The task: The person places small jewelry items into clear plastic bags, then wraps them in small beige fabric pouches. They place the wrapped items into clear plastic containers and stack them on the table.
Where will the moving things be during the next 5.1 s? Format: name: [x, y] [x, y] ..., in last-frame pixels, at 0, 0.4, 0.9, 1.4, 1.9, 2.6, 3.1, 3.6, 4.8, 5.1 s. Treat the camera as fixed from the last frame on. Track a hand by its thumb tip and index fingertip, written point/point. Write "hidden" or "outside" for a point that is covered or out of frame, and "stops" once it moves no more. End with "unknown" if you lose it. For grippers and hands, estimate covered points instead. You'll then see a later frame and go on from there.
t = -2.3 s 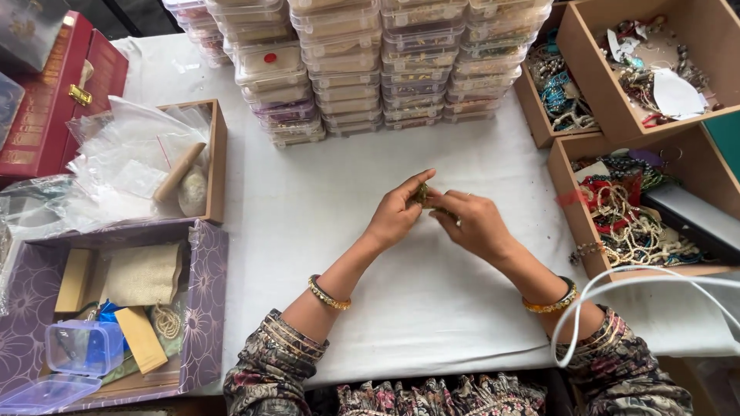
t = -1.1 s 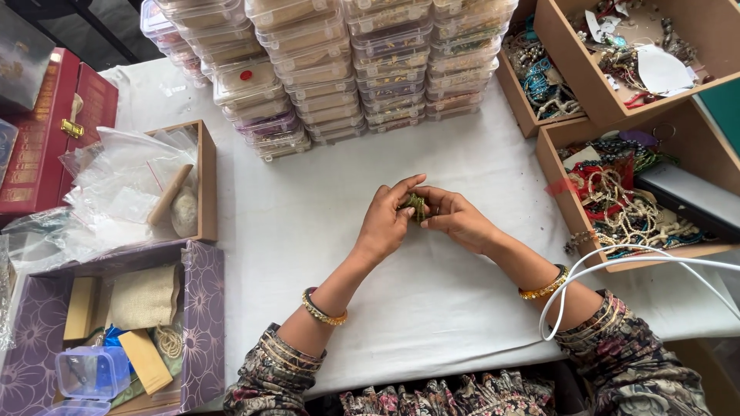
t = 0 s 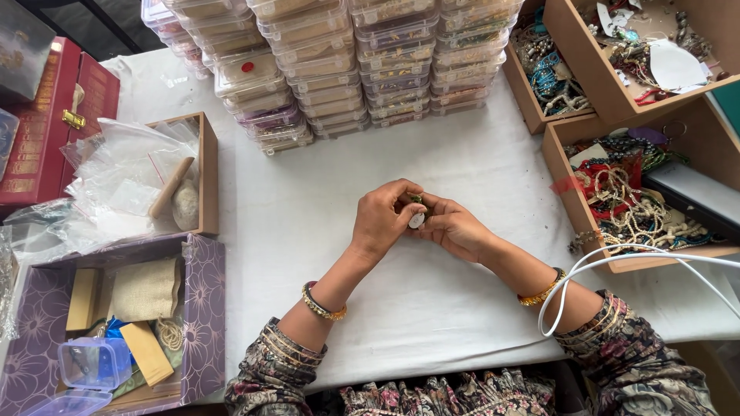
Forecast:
green bead jewelry with white tag: [416, 211] [420, 213] [414, 207] [420, 203] [422, 207] [432, 200] [435, 200] [435, 193] [426, 204] [445, 183]
small clear zip bag: hidden hidden hidden hidden hidden hidden hidden hidden [317, 147] [387, 196]
left hand: [424, 206]/[422, 190] [416, 204]/[418, 198] [416, 215]/[419, 194] [412, 211]/[421, 199] [402, 207]/[428, 193] [111, 318]/[97, 252] outside [50, 294]/[45, 272] [289, 146]/[282, 127] [367, 200]/[371, 171]
right hand: [424, 225]/[402, 197] [424, 225]/[402, 196] [415, 215]/[400, 189] [420, 207]/[405, 187] [424, 203]/[408, 192] [435, 194]/[420, 187] [434, 196]/[421, 188] [435, 192]/[421, 184] [424, 200]/[413, 192] [441, 179]/[431, 172]

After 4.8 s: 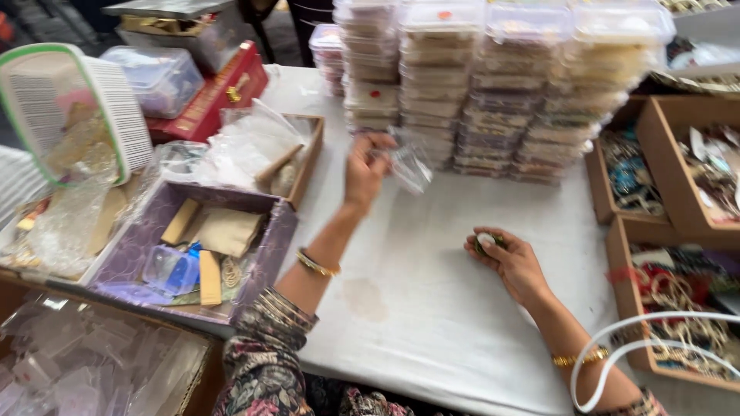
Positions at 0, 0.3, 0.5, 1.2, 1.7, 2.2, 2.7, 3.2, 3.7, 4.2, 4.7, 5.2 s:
green bead jewelry with white tag: [486, 243] [508, 230] [503, 230] [498, 232] [494, 234] [491, 241] [480, 234] [476, 239] [469, 251] [471, 249] [471, 243] [465, 235]
small clear zip bag: [408, 165] [450, 228] [452, 215] [446, 211] [442, 221] [446, 219] [442, 222] [439, 219] [442, 222] [446, 217] [445, 215] [436, 211]
left hand: [386, 158]/[387, 141] [432, 225]/[444, 202] [435, 235]/[436, 195] [443, 242]/[442, 245] [464, 244]/[463, 243] [469, 235]/[465, 238] [463, 236]/[462, 233] [463, 237]/[463, 234] [462, 237]/[462, 237] [461, 240]/[463, 239] [461, 239]/[467, 235] [460, 235]/[472, 224]
right hand: [485, 238]/[475, 230] [505, 225]/[498, 217] [501, 227]/[494, 217] [494, 230]/[487, 220] [492, 232]/[484, 221] [488, 240]/[483, 233] [477, 244]/[476, 223] [479, 244]/[474, 219] [481, 247]/[474, 241] [469, 259]/[468, 245] [487, 250]/[482, 245] [493, 266]/[465, 247]

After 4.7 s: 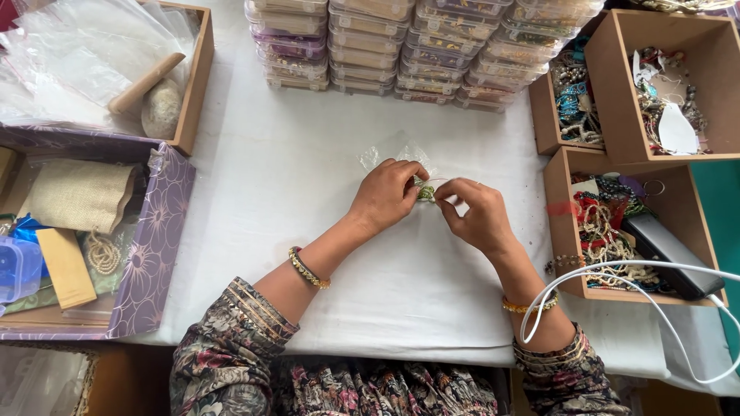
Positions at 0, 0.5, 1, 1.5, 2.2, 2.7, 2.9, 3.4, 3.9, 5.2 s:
green bead jewelry with white tag: [425, 193] [418, 183] [417, 177] [429, 200] [420, 190] [421, 195] [421, 190] [426, 199] [440, 201] [432, 206]
small clear zip bag: [395, 159] [385, 154] [410, 173] [443, 184] [439, 176] [439, 169] [434, 178] [441, 183] [440, 189] [438, 191]
left hand: [414, 188]/[421, 183] [414, 184]/[427, 171] [404, 173]/[427, 165] [432, 192]/[439, 182] [418, 166]/[402, 163] [417, 171]/[427, 158] [416, 179]/[421, 163] [427, 181]/[425, 178] [431, 180]/[435, 188] [420, 183]/[436, 179]
right hand: [442, 200]/[439, 195] [447, 218]/[419, 197] [446, 190]/[446, 163] [467, 177]/[469, 169] [461, 179]/[482, 177] [451, 187]/[459, 167] [450, 187]/[454, 175] [444, 195]/[452, 172] [454, 186]/[455, 185] [455, 185]/[469, 180]

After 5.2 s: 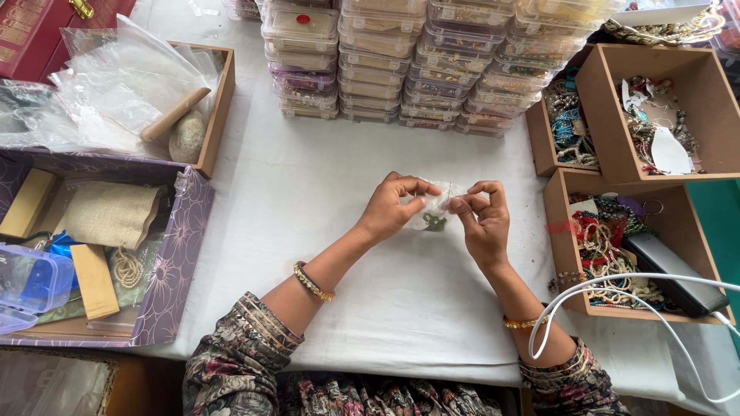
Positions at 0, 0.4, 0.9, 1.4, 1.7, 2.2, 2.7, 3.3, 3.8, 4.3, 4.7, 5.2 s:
green bead jewelry with white tag: [434, 221] [432, 217] [441, 214] [438, 214] [436, 213] [435, 212] [435, 206] [438, 211] [445, 193] [451, 194] [450, 188] [438, 196]
small clear zip bag: [439, 207] [434, 208] [437, 208] [439, 202] [439, 203] [442, 203] [441, 199] [442, 203] [453, 185] [458, 185] [457, 181] [444, 190]
beige fabric drawstring pouch: hidden hidden hidden hidden hidden hidden outside outside [374, 143] [363, 165] [391, 168] [406, 184]
left hand: [421, 200]/[437, 195] [425, 209]/[432, 193] [437, 206]/[437, 189] [434, 200]/[437, 181] [418, 201]/[414, 167] outside outside outside [363, 154]/[352, 145] [374, 208]/[382, 185] [415, 188]/[409, 186] [424, 184]/[420, 187]
right hand: [455, 200]/[468, 195] [434, 216]/[437, 196] [448, 203]/[449, 203] [444, 209]/[444, 197] [441, 211]/[442, 196] [441, 212]/[444, 195] [441, 206]/[445, 190] [445, 209]/[447, 194] [451, 195]/[455, 177] [457, 190]/[461, 176] [455, 188]/[462, 177] [444, 197]/[454, 183]

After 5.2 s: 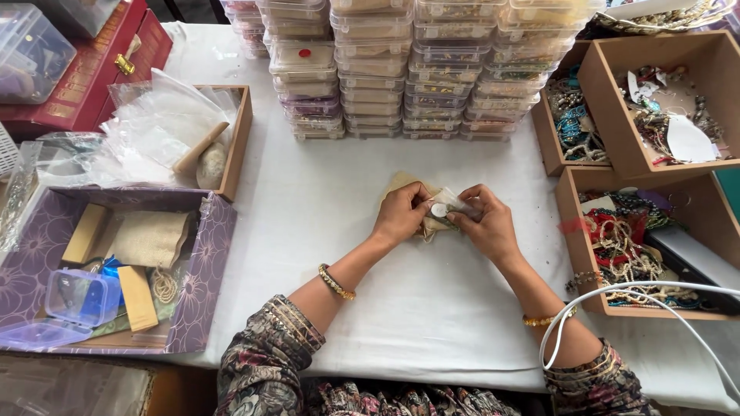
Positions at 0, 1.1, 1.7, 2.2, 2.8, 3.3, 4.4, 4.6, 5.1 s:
beige fabric drawstring pouch: [414, 203] [413, 187] [412, 188] [412, 181] [416, 184] [448, 212] [449, 210] [450, 210] [444, 213]
left hand: [432, 202]/[428, 205] [440, 213]/[434, 210] [438, 210]/[433, 209] [435, 209]/[429, 206] [425, 226]/[440, 197] [449, 229]/[440, 179] [441, 204]/[437, 181] [448, 217]/[443, 203] [437, 196]/[422, 167]
right hand: [453, 213]/[461, 199] [452, 211]/[457, 210] [455, 224]/[448, 211] [448, 239]/[439, 212] [466, 219]/[455, 188] [463, 206]/[468, 200] [465, 207]/[468, 205] [465, 206]/[468, 204] [469, 209]/[484, 194]

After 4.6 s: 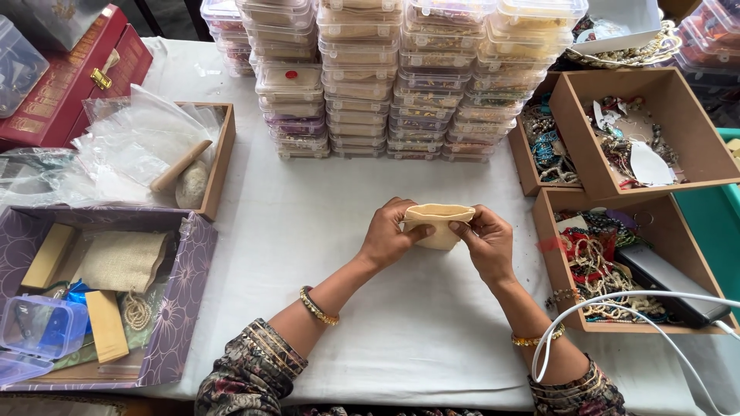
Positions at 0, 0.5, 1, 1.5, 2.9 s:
left hand: [435, 232]/[431, 218] [425, 212]/[410, 182] [425, 216]/[417, 183] [425, 232]/[426, 218] [436, 222]/[431, 223]
right hand: [452, 222]/[455, 219] [456, 224]/[471, 210] [447, 238]/[450, 231] [440, 246]/[442, 227] [438, 240]/[439, 226]

